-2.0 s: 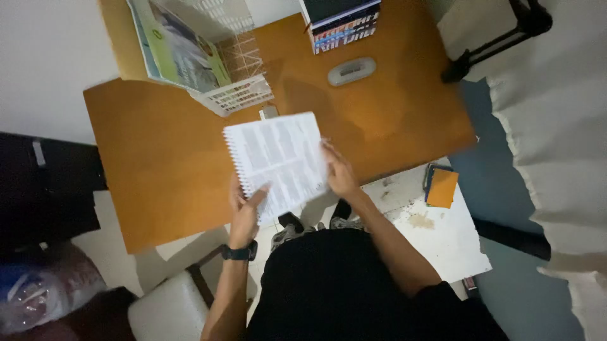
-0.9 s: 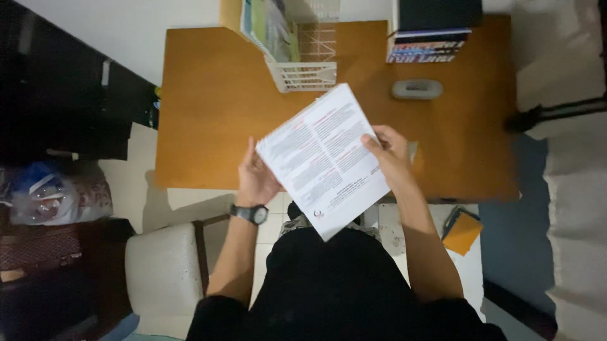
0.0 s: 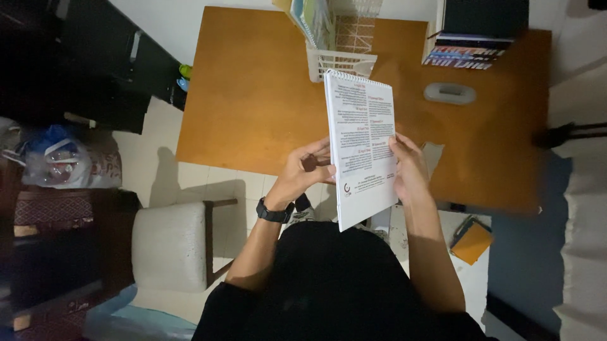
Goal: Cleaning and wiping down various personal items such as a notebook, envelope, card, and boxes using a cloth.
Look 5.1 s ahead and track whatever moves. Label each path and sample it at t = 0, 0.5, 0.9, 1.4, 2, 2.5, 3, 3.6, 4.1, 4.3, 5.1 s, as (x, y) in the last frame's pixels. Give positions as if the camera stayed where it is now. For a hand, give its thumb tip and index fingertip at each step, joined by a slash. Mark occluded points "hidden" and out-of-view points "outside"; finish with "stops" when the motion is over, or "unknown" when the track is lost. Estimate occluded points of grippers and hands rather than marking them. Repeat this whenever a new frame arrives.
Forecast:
white spiral desk calendar: (362, 149) (363, 150) (367, 146) (350, 140) (238, 126) (228, 90) (243, 62) (242, 61) (242, 62) (245, 52) (245, 52)
left hand: (334, 168)/(335, 134) (324, 178)/(324, 127) (332, 171)/(321, 134) (309, 179)/(313, 164) (180, 144)/(186, 138) (180, 97)/(189, 92) (203, 58)/(207, 54) (210, 57)/(211, 59) (215, 67)/(203, 68) (213, 81)/(199, 79) (282, 221)/(289, 215)
right hand: (392, 140)/(386, 132) (398, 142)/(396, 134) (406, 143)/(401, 135) (395, 137)/(389, 127) (249, 124)/(261, 117) (238, 77)/(245, 78) (256, 48)/(260, 43) (247, 47)/(257, 42) (243, 55)/(259, 41) (242, 65)/(259, 49) (310, 237)/(314, 234)

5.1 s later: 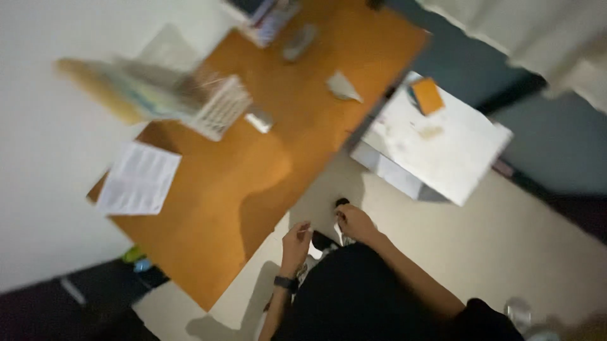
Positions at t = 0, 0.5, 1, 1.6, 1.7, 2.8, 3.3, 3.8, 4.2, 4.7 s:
orange booklet with patterned white side: (428, 96) (428, 96) (428, 96) (442, 107) (441, 108) (357, 149) (325, 159) (330, 139) (334, 128) (336, 123)
small grey cloth: (343, 87) (343, 87) (343, 87) (343, 87) (343, 87) (343, 87) (365, 82) (327, 133) (332, 115) (346, 82)
left hand: (310, 230)/(309, 222) (406, 210)/(406, 203) (473, 125)/(468, 122) (467, 102)/(465, 84) (467, 103)/(466, 84) (373, 113)/(375, 109) (305, 128)/(319, 122) (306, 117)/(326, 108) (326, 107)/(350, 86) (335, 94)/(353, 75)
right hand: (338, 216)/(338, 211) (448, 218)/(446, 215) (513, 132)/(510, 132) (477, 96)/(487, 80) (477, 96)/(485, 79) (400, 104)/(398, 101) (363, 90)/(359, 80) (334, 118)/(326, 99) (369, 114)/(350, 102) (371, 101)/(354, 86)

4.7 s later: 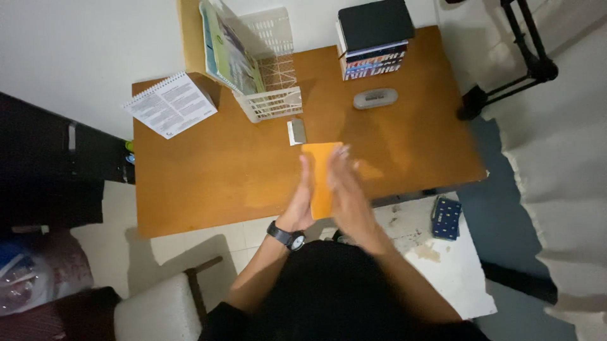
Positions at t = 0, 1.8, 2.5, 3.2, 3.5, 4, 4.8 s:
orange booklet with patterned white side: (322, 179) (264, 157) (257, 165) (249, 156) (262, 160) (246, 157) (273, 164)
small grey cloth: (341, 153) (264, 168) (273, 164) (259, 177) (296, 153) (285, 164) (307, 149)
left hand: (294, 158)/(336, 153) (246, 147)/(287, 141) (246, 152)/(282, 141) (236, 143)/(272, 139) (266, 154)/(273, 150) (256, 157)/(258, 150) (260, 171)/(262, 169)
right hand: (329, 190)/(322, 164) (297, 185)/(295, 160) (267, 174)/(268, 144) (259, 187)/(256, 162) (290, 153)/(295, 144) (278, 163)/(286, 157) (297, 145)/(300, 147)

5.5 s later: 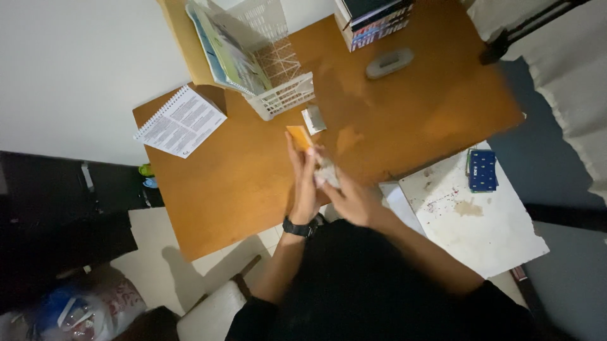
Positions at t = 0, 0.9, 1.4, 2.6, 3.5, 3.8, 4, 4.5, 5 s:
orange booklet with patterned white side: (303, 147) (295, 147) (293, 147) (345, 155) (366, 87) (359, 92) (351, 81) (334, 64) (333, 60)
small grey cloth: (325, 173) (322, 178) (365, 152) (378, 164) stops
left hand: (310, 153)/(295, 133) (276, 140)/(303, 122) (279, 144)/(291, 134) (321, 165)/(324, 160) (371, 70)/(374, 69) (361, 59)/(364, 60) (360, 64)/(353, 62) (350, 58)/(335, 56) (345, 48)/(332, 49)
right hand: (325, 178)/(324, 154) (333, 187)/(316, 164) (363, 158)/(367, 142) (360, 134)/(358, 121) (391, 81)/(389, 70) (393, 70)/(391, 65) (380, 57)/(376, 56) (355, 49)/(356, 47) (353, 56)/(355, 46)

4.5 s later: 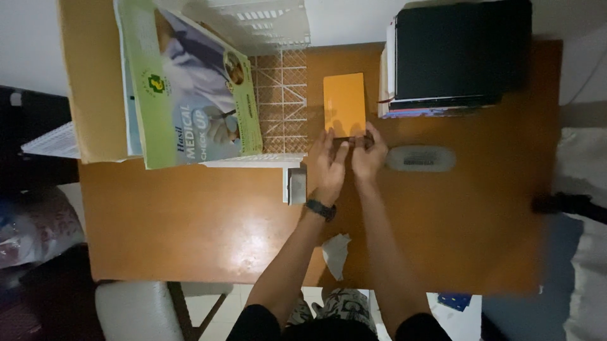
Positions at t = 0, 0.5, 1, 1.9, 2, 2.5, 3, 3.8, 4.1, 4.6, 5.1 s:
orange booklet with patterned white side: (344, 105) (346, 98) (358, 107) stops
small grey cloth: (336, 255) (336, 255) (336, 255) (336, 255) (336, 255) (336, 255) (336, 255) (336, 255) (336, 255) (336, 255) (351, 240)
blue patterned bank book: (454, 300) (454, 300) (454, 300) (454, 300) (454, 300) (454, 300) (487, 340) (482, 320) (487, 329) outside (302, 292)
left hand: (345, 145)/(332, 128) (344, 132)/(332, 118) (342, 131)/(329, 115) (360, 290)/(365, 272) (361, 329)/(367, 314) outside outside outside/(474, 326) outside/(481, 327) outside (297, 312)/(311, 298)
right hand: (360, 130)/(365, 124) (357, 132)/(366, 118) (352, 132)/(366, 114) (378, 296)/(378, 285) (381, 333)/(383, 324) outside outside outside outside outside (346, 280)/(355, 263)

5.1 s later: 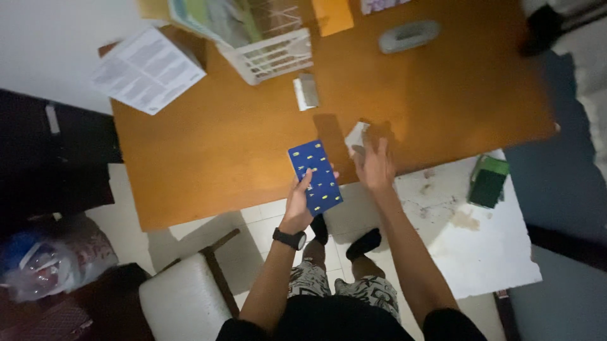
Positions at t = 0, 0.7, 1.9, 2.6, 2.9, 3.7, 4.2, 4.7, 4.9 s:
small grey cloth: (357, 137) (313, 162) (355, 155) (328, 154) (309, 201) (356, 134) (352, 187) (324, 160) (307, 189)
blue patterned bank book: (315, 177) (327, 181) (334, 168) (324, 173) (315, 157) (342, 172) (302, 154) (329, 158) (323, 153)
left hand: (309, 169)/(323, 161) (282, 164)/(321, 159) (318, 181)/(338, 182) (282, 190)/(324, 165) (267, 184)/(326, 168) (328, 199)/(330, 178) (271, 179)/(271, 174) (296, 190)/(328, 157) (284, 182)/(335, 157)
right hand: (356, 156)/(363, 137) (313, 183)/(310, 165) (366, 182)/(366, 164) (324, 192)/(317, 165) (322, 238)/(297, 208) (345, 156)/(350, 150) (346, 204)/(348, 197) (326, 188)/(320, 151) (323, 204)/(312, 171)

